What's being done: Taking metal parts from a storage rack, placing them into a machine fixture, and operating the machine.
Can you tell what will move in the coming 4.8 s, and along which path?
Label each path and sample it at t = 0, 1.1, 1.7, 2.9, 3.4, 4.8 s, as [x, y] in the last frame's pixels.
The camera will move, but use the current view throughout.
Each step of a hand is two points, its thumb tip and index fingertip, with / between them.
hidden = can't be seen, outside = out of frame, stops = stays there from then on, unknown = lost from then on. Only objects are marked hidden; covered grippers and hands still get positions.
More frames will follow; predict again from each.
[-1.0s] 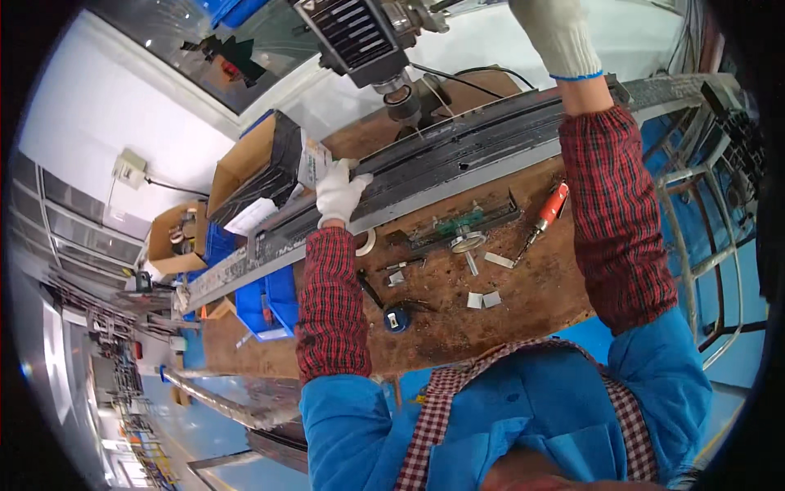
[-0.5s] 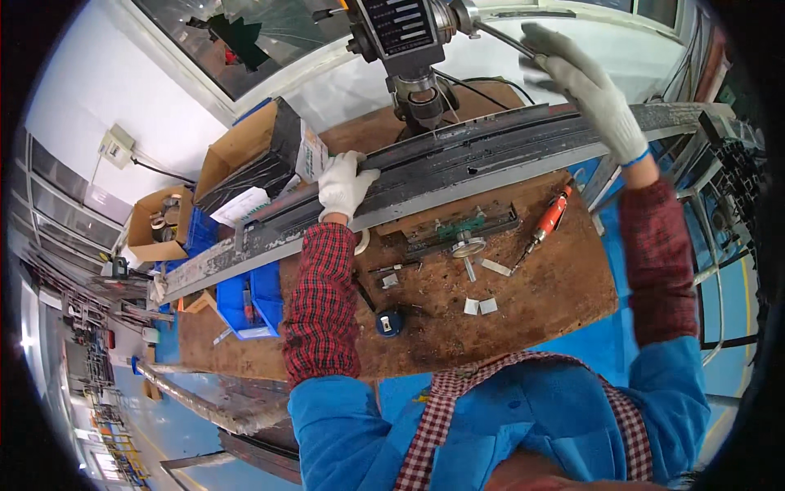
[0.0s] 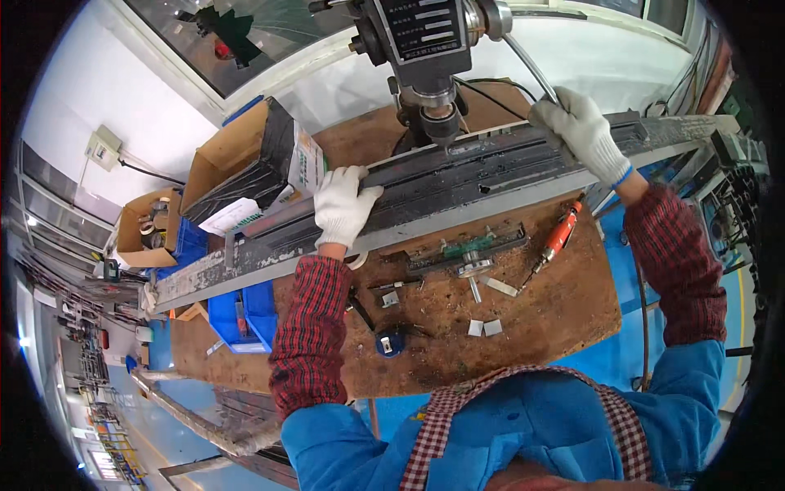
drill press feed lever: [531, 68] outside hidden hidden hidden hidden
left hand: [374, 191]/[363, 176] [375, 188]/[366, 170] [303, 250]/[293, 224] [619, 372]/[646, 303] unknown
right hand: [540, 112]/[540, 122] outside [570, 224]/[553, 210] unknown

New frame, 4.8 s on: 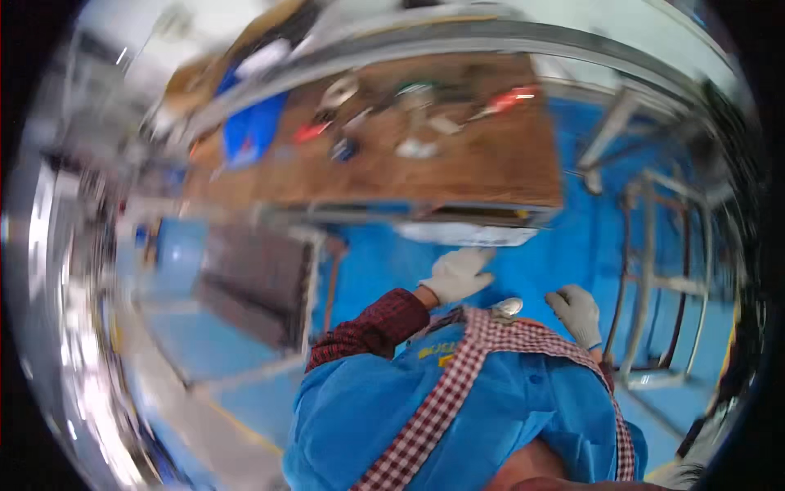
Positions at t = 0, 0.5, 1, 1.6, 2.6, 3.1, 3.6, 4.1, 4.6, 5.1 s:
long black metal profile: hidden hidden [251, 298] [251, 307] [235, 279] [260, 288] [324, 297] [342, 246] [372, 111] [419, 70]
left hand: [490, 275]/[495, 249] [338, 363]/[332, 356] [395, 417]/[407, 421] [390, 399]/[404, 400] [348, 376]/[360, 382] [293, 317]/[278, 314] [298, 301]/[298, 296] [276, 262]/[269, 235] [309, 102]/[314, 74] [314, 81]/[312, 58]
right hand: [549, 298]/[558, 307] [358, 305]/[370, 299] [294, 334]/[294, 319] [299, 324]/[280, 310] [301, 277]/[309, 273] [358, 265]/[373, 263] [479, 294]/[500, 297] [580, 248]/[584, 246] [622, 217]/[622, 217] [620, 116]/[610, 99]

